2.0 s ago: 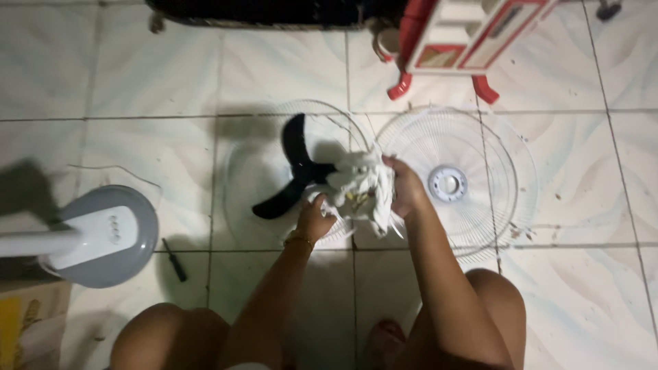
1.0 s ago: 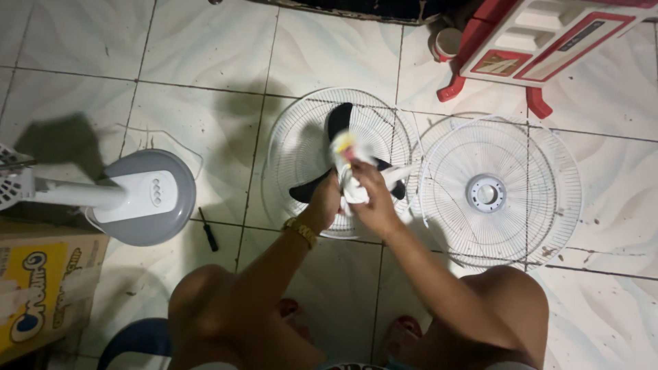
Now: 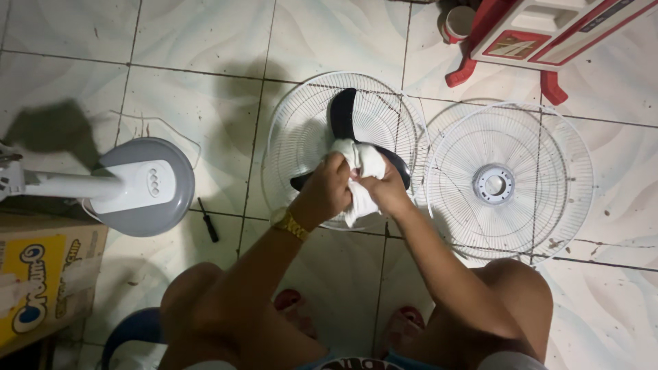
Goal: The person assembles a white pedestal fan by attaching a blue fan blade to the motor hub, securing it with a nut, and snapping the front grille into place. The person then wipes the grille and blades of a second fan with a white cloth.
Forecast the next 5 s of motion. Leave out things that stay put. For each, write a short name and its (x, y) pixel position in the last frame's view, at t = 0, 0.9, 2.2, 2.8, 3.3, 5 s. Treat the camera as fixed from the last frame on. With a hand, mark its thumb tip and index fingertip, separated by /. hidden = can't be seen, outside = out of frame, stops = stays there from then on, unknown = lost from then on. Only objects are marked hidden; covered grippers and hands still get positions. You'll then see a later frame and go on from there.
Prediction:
white cloth with colored print: (360, 177) (467, 138) (380, 146) (398, 152) (402, 158) (350, 109)
black three-blade fan propeller: (347, 152) (347, 152) (347, 152) (347, 152) (347, 152) (319, 191)
white plastic ring nut: hidden (368, 241) (384, 243) stops
small white blade cap: hidden (372, 187) hidden (368, 158) (379, 210) hidden
left hand: (351, 186)/(350, 166) (360, 273)/(365, 255) (358, 153)/(381, 153) (369, 165)/(369, 149) (383, 222)/(380, 196) (304, 212)/(311, 178)
right hand: (360, 166)/(360, 158) (496, 123)/(487, 125) (392, 141)/(386, 138) (427, 134)/(408, 133) (425, 132)/(416, 131) (380, 114)/(396, 81)

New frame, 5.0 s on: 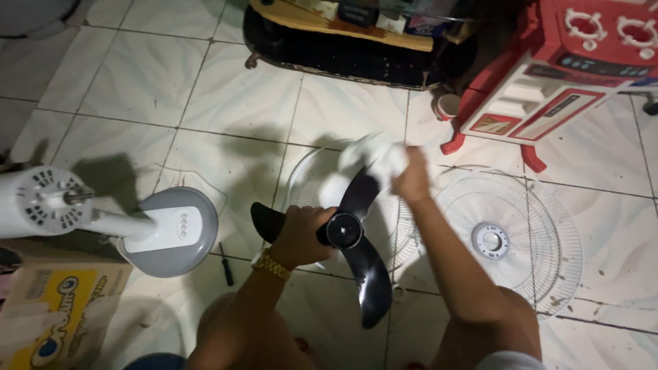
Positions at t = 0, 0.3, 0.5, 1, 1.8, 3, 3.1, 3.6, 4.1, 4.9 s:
white cloth with colored print: (368, 164) (376, 197) (360, 195) (340, 202) (382, 249) (352, 198) (343, 200) (381, 220) (377, 199) (338, 215)
black three-blade fan propeller: (343, 230) (321, 223) (325, 227) (322, 239) (292, 201) (314, 199) (312, 202) (312, 193) (344, 218) (322, 194)
left hand: (331, 248)/(338, 217) (321, 240)/(315, 202) (323, 245)/(314, 205) (322, 252)/(318, 223) (297, 216)/(280, 188) (308, 193)/(312, 181) (312, 194)/(313, 188) (303, 190)/(304, 178) (334, 212)/(342, 204) (328, 201)/(321, 183)
right hand: (394, 169)/(407, 143) (387, 196)/(382, 184) (345, 201)/(346, 198) (349, 222)/(342, 204) (380, 247)/(377, 224) (338, 228)/(325, 206) (337, 232)/(323, 211) (416, 202)/(406, 189) (377, 191)/(378, 175) (328, 232)/(331, 208)

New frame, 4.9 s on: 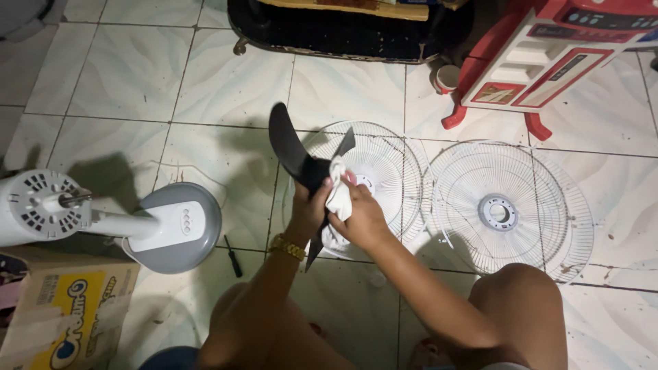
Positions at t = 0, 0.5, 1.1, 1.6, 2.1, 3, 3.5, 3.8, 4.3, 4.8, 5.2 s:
white cloth with colored print: (338, 197) (344, 194) (355, 221) (348, 227) (317, 195) (336, 192) (381, 178) (337, 180) (382, 184) (421, 164) (372, 156)
black three-blade fan propeller: (320, 177) (319, 173) (276, 155) (310, 175) (304, 173) (303, 171) (317, 179) (323, 188) (335, 206) (339, 214) (333, 203)
left hand: (326, 184)/(319, 167) (316, 173)/(310, 153) (274, 167)/(264, 148) (298, 183)/(296, 163) (298, 171)/(325, 171) (315, 163)/(290, 161) (294, 169)/(323, 173) (319, 192)/(334, 191) (318, 195)/(338, 195) (322, 206)/(336, 217) (318, 191)/(335, 199)
right hand: (330, 215)/(331, 191) (338, 185)/(343, 171) (375, 204)/(366, 202) (335, 221)/(338, 207) (313, 236)/(319, 203) (332, 198)/(348, 173) (382, 186)/(385, 167) (336, 189)/(337, 167) (372, 180)/(374, 162) (424, 145)/(423, 146) (398, 150)/(383, 155)

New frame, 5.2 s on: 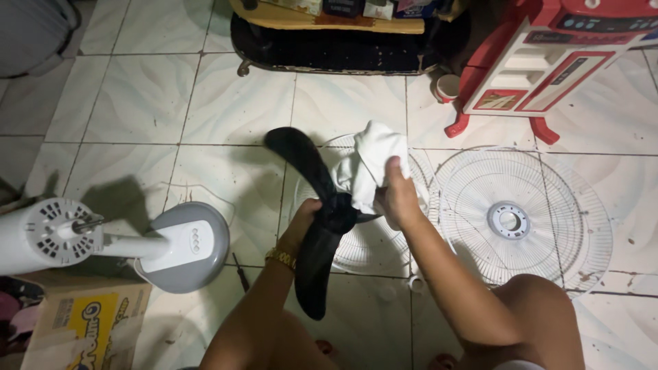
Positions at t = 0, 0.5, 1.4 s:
white cloth with colored print: (374, 164) (329, 186) (368, 152)
black three-blade fan propeller: (337, 213) (352, 241) (362, 247)
left hand: (321, 201)/(339, 209) (343, 222)/(355, 218) (354, 230)/(360, 238)
right hand: (400, 157)/(386, 163) (324, 194)/(318, 182) (371, 122)/(382, 120)

